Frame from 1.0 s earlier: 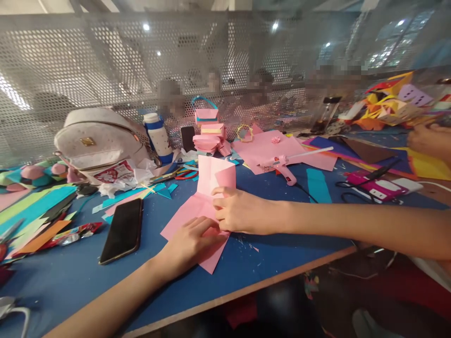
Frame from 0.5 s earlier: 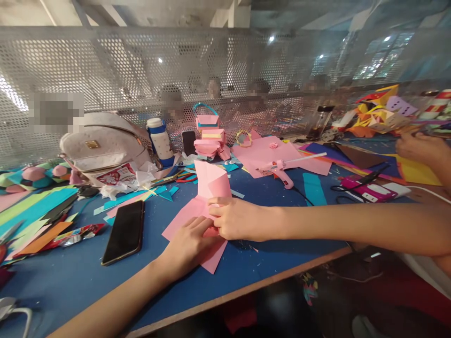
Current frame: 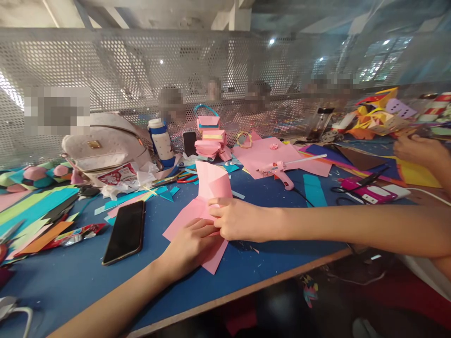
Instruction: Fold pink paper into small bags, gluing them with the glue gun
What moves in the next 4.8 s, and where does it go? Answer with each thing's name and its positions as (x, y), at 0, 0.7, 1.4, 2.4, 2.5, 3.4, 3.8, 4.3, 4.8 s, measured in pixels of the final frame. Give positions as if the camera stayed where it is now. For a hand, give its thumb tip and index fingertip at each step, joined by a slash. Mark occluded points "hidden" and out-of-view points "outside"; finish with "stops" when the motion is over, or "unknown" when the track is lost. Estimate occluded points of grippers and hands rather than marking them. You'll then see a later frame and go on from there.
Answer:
folded pink paper: (202, 212) (203, 212) (203, 213) (210, 212) (210, 211) (211, 210) stops
left hand: (217, 240)/(224, 240) (218, 239)/(225, 244) (213, 250)/(231, 240) (216, 250)/(236, 234) (216, 249)/(236, 233) (218, 236)/(224, 231) (222, 238)/(237, 226) (224, 236)/(230, 229) (219, 239)/(230, 232)
right hand: (223, 225)/(229, 230) (223, 223)/(227, 228) (222, 226)/(231, 230) (251, 232)/(240, 226) (250, 231)/(238, 225) (250, 225)/(238, 223) (249, 227)/(240, 225) (249, 224)/(237, 221) (245, 218)/(242, 220)

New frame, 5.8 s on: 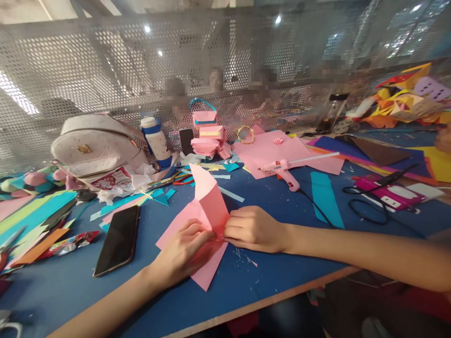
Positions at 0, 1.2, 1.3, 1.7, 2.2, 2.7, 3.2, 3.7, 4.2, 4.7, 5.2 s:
pink hot glue gun: (283, 171) (283, 171) (283, 171) (283, 171) (282, 172) (273, 195) (258, 233) (256, 232) (261, 233) (262, 231) (263, 230)
left hand: (214, 244)/(218, 240) (198, 262)/(220, 244) (196, 263)/(219, 244) (193, 262)/(217, 247) (194, 261)/(217, 246) (191, 262)/(216, 246) stops
right hand: (226, 239)/(231, 236) (223, 235)/(225, 235) (224, 236)/(225, 237) (291, 184)/(298, 196) (276, 180)/(280, 183) unknown

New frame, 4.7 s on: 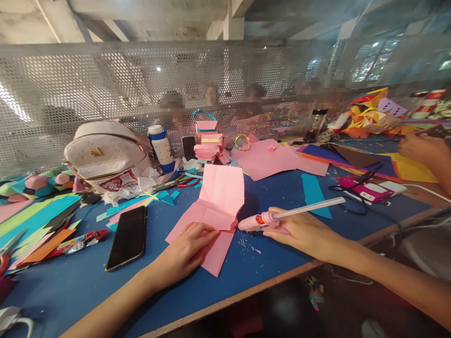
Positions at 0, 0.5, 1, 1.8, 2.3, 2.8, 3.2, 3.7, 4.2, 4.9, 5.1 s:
pink hot glue gun: (264, 222) (265, 221) (262, 223) (266, 227) (266, 221) (267, 219) (266, 226) (270, 218) (278, 196) (279, 184) (280, 184)
right hand: (266, 231)/(268, 231) (267, 228)/(273, 231) (263, 228)/(273, 233) (268, 236)/(272, 237) (268, 229)/(270, 233) (269, 226)/(268, 230) (267, 233)/(272, 236) (270, 224)/(270, 229) (279, 200)/(270, 197) (280, 191)/(282, 192) unknown

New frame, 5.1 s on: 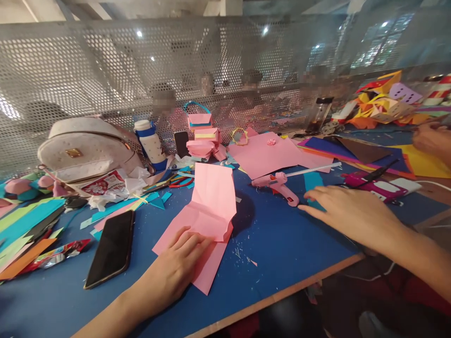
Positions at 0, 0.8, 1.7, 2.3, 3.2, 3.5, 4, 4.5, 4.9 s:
folded pink paper: (203, 221) (204, 221) (205, 222) (204, 222) (190, 216) (191, 217) (190, 217) (189, 217) (191, 221)
left hand: (196, 259)/(218, 241) (205, 257)/(227, 242) (211, 253)/(227, 246) (226, 234)/(223, 237) (209, 224)/(210, 220) (212, 226)/(211, 223) (213, 228)/(213, 225) (211, 228)/(207, 228) (214, 233)/(211, 234)

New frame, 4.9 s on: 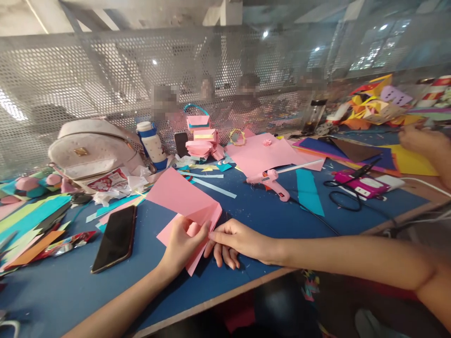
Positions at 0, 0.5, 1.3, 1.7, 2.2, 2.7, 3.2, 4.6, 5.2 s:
folded pink paper: (189, 211) (198, 212) (199, 211) (211, 197) (211, 201) (210, 202) (209, 202) (201, 171) (197, 179)
left hand: (210, 222)/(207, 224) (215, 224)/(212, 231) (220, 268)/(214, 243) (197, 224)/(200, 226) (201, 188)/(200, 185) (200, 188)/(195, 190) (198, 190)/(193, 190) (188, 179)/(174, 162) (175, 185)/(175, 182)
right hand: (207, 233)/(207, 257) (211, 239)/(207, 257) (223, 224)/(220, 232) (217, 212)/(220, 215) (208, 203)/(208, 205) (206, 205)/(207, 206) (205, 205)/(207, 205) (197, 171)/(191, 165) (191, 168)/(191, 162)

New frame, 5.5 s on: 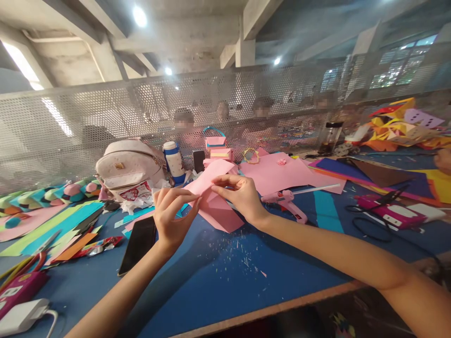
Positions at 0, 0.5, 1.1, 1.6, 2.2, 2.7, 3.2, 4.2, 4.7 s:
folded pink paper: (216, 195) (214, 198) (211, 199) (208, 198) (206, 201) (207, 208) (207, 213) (206, 214) (207, 217)
left hand: (197, 199)/(200, 199) (197, 199)/(196, 197) (198, 199)/(196, 197) (196, 199)/(194, 194) (197, 201)/(199, 195) (199, 203)/(200, 198) (196, 202)/(196, 195) (198, 205)/(198, 197) (201, 208)/(201, 199)
right hand: (212, 186)/(212, 181) (211, 188)/(210, 183) (207, 190)/(207, 185) (202, 194)/(201, 189) (200, 197)/(198, 192) (202, 199)/(215, 193) (203, 202)/(208, 199) (206, 203)/(206, 195) (205, 204)/(204, 200)

